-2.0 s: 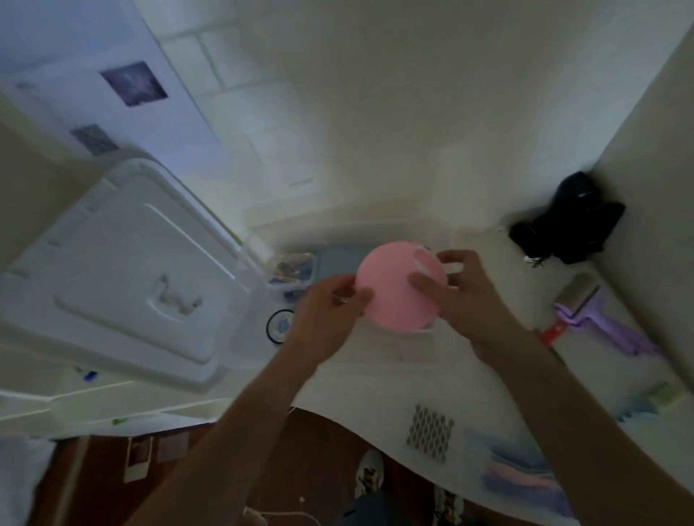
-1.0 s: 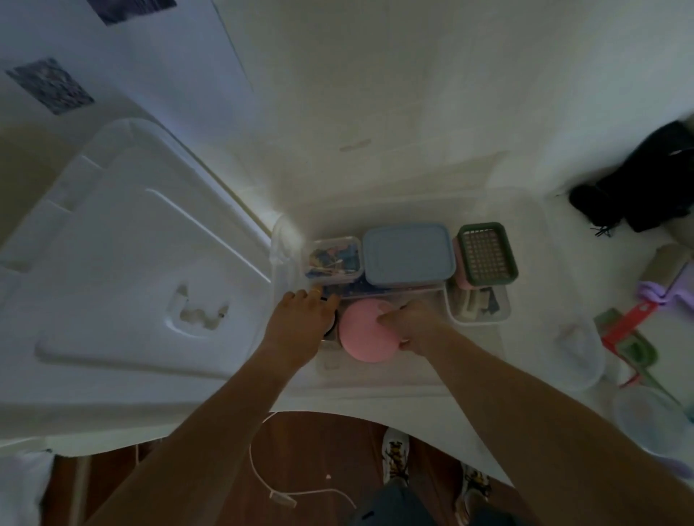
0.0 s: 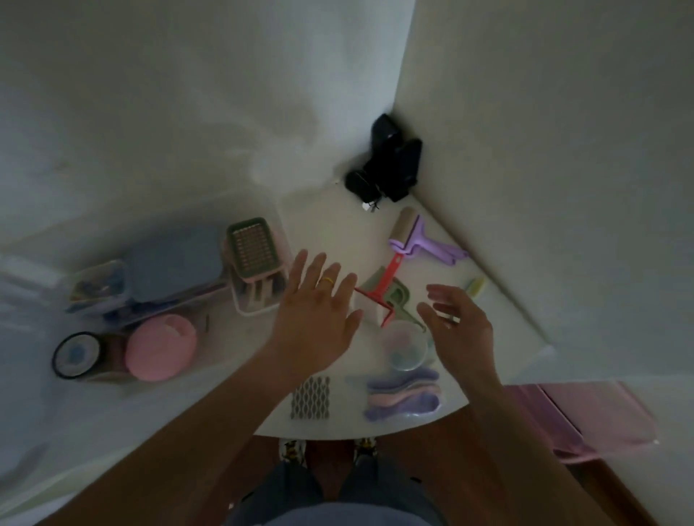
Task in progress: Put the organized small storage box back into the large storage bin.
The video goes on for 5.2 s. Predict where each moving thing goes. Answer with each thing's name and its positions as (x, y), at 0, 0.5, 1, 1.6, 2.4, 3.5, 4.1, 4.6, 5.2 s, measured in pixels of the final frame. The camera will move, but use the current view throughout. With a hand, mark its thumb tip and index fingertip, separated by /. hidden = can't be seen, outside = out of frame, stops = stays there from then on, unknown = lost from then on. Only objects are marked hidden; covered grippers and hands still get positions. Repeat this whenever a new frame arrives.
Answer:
clear bag of pastel brushes: (402, 395) (402, 395) (423, 404) (212, 279) (97, 273) (102, 281) stops
small clear round container: (404, 345) (404, 345) (404, 345) (404, 345) (404, 345) (404, 345) (400, 343) (397, 340) (297, 236)
left hand: (358, 308)/(346, 277) (376, 409)/(371, 371) (388, 424)/(380, 394) (199, 297)/(196, 300) (57, 287)/(67, 270) (396, 313)/(386, 276) (386, 339)/(370, 326) (401, 343)/(379, 325) (283, 244)/(261, 237)
right hand: (420, 303)/(427, 290) (438, 382)/(452, 368) (428, 409)/(440, 406) (208, 288)/(234, 265) (82, 292)/(86, 291) (425, 320)/(435, 302) (412, 330)/(417, 311) (406, 331)/(415, 315) (312, 236)/(319, 220)

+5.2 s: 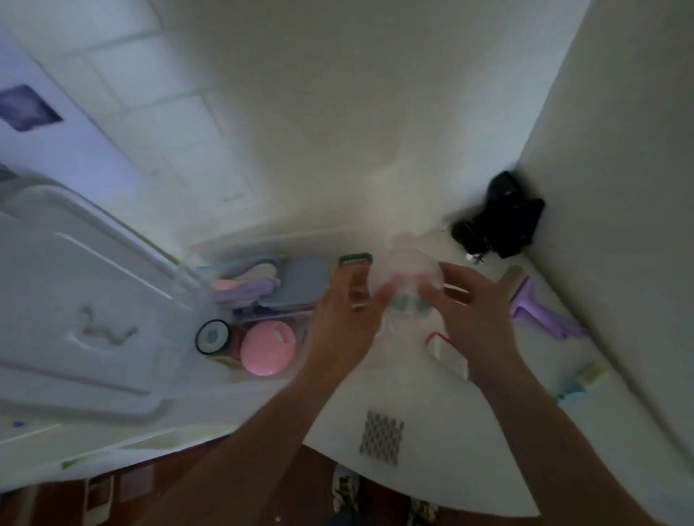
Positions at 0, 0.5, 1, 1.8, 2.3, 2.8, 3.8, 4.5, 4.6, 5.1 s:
small clear round container: (406, 281) (297, 266) stops
purple lint rollers: (532, 304) (532, 304) (532, 304) (520, 295) (518, 269) (336, 278) (318, 333) (326, 338) (329, 335) (319, 347)
red lint roller: (448, 354) (448, 354) (448, 354) (448, 354) (448, 354) (448, 354) (448, 354) (448, 354) (448, 354) (468, 330)
left hand: (394, 286)/(375, 276) (282, 277)/(276, 259) (394, 265)/(396, 244) (492, 368)/(500, 340) (523, 296)/(536, 305) (339, 301)/(349, 306) (306, 343)/(305, 325) (308, 329)/(305, 327) (317, 321)/(316, 315) (485, 355)/(472, 315)
right hand: (421, 284)/(429, 271) (305, 272)/(312, 267) (410, 276)/(414, 260) (541, 330)/(549, 326) (525, 303)/(525, 309) (342, 308)/(334, 305) (304, 322)/(310, 317) (329, 328)/(340, 311) (343, 327)/(350, 304) (491, 343)/(483, 322)

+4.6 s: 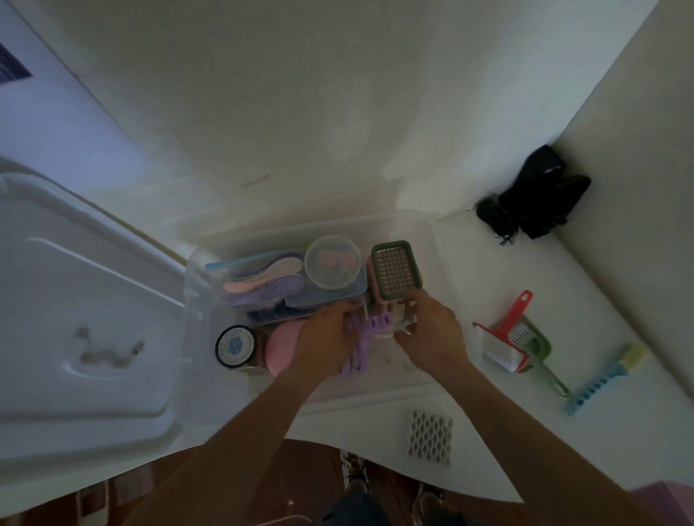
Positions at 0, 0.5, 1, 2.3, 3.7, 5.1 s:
purple lint rollers: (367, 334) (358, 352) stops
red lint roller: (504, 338) (519, 321) (536, 314) (338, 339) (370, 319) (359, 320)
left hand: (363, 324)/(358, 316) (554, 353)/(532, 309) (593, 340)/(545, 308) (319, 351)/(313, 356) (342, 335)/(341, 334) (358, 350)/(351, 356)
right hand: (398, 332)/(402, 304) (547, 335)/(535, 313) (566, 321)/(555, 295) (345, 325)/(346, 323) (359, 317)/(382, 319) (333, 333)/(364, 307)

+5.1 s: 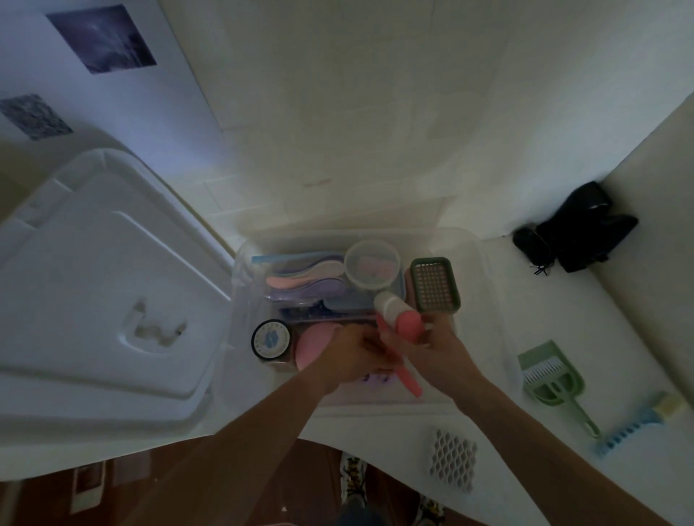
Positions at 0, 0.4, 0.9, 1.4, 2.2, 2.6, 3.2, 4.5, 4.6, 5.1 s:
purple lint rollers: (377, 376) (377, 376) (377, 376) (377, 376) (377, 376) (404, 348) (404, 362) stops
red lint roller: (398, 330) (397, 335) (370, 348) (374, 349) (389, 352) (389, 340) (393, 342) (392, 349) stops
green mini dustpan with brush: (552, 376) (552, 376) (552, 376) (552, 376) (552, 376) (552, 376) (552, 376) (552, 376) (552, 376) (589, 366)
blue brush with yellow bristles: (640, 423) (640, 423) (640, 423) (640, 423) (640, 423) (640, 423) (640, 423) (640, 423) (651, 430) (689, 419)
left hand: (396, 359)/(388, 365) (390, 362)/(390, 361) (338, 379)/(331, 326) (341, 379)/(331, 314) (374, 388)/(384, 334) (373, 383)/(378, 332) (373, 391)/(377, 334) (606, 422)/(585, 381) (598, 417)/(566, 390) (634, 423)/(630, 424)
right hand: (381, 338)/(408, 317) (415, 370)/(414, 359) (385, 352)/(383, 341) (395, 350)/(393, 334) (423, 370)/(408, 335) (417, 347)/(422, 316) (406, 348)/(415, 339) (648, 436)/(658, 433) (639, 426)/(659, 438) (674, 434)/(672, 429)

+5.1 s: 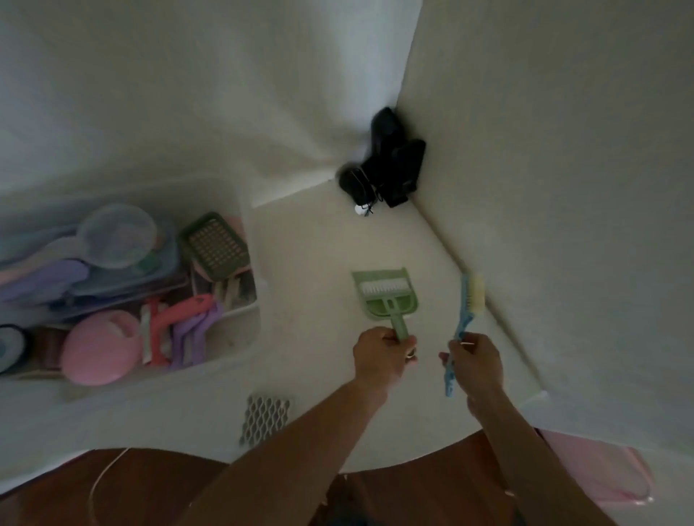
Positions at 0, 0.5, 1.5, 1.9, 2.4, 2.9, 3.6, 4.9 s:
green mini dustpan with brush: (387, 296) (92, 219) outside (0, 298) (58, 335) (23, 303) (70, 335) (78, 348)
blue brush with yellow bristles: (463, 325) (140, 230) (33, 398) (2, 405) stops
left hand: (417, 342)/(411, 344) (50, 326)/(67, 308) outside outside outside/(1, 380) outside (62, 380)/(70, 338) (249, 436)/(252, 388)
right hand: (452, 342)/(455, 337) (217, 280)/(201, 269) (97, 368)/(101, 355) (26, 313)/(31, 279) (92, 345)/(94, 342) outside/(8, 331) (53, 350)/(98, 328) (270, 431)/(277, 396)

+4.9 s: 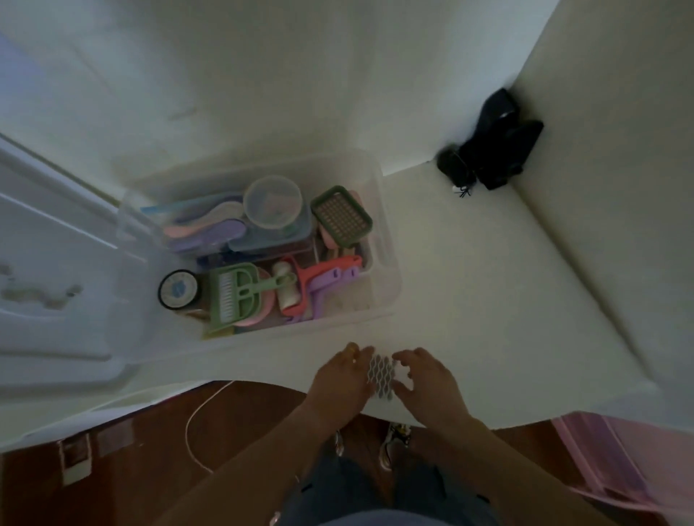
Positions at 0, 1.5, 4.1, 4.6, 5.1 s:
white lattice holder: (382, 376) (331, 361) (344, 299) (342, 296) (333, 291)
left hand: (370, 383)/(371, 344) (310, 312)/(310, 313) (339, 296)/(332, 297) unknown
right hand: (391, 381)/(394, 353) (312, 384)/(333, 335) (353, 299)/(350, 295) (350, 311)/(351, 316) (344, 299)/(341, 301)

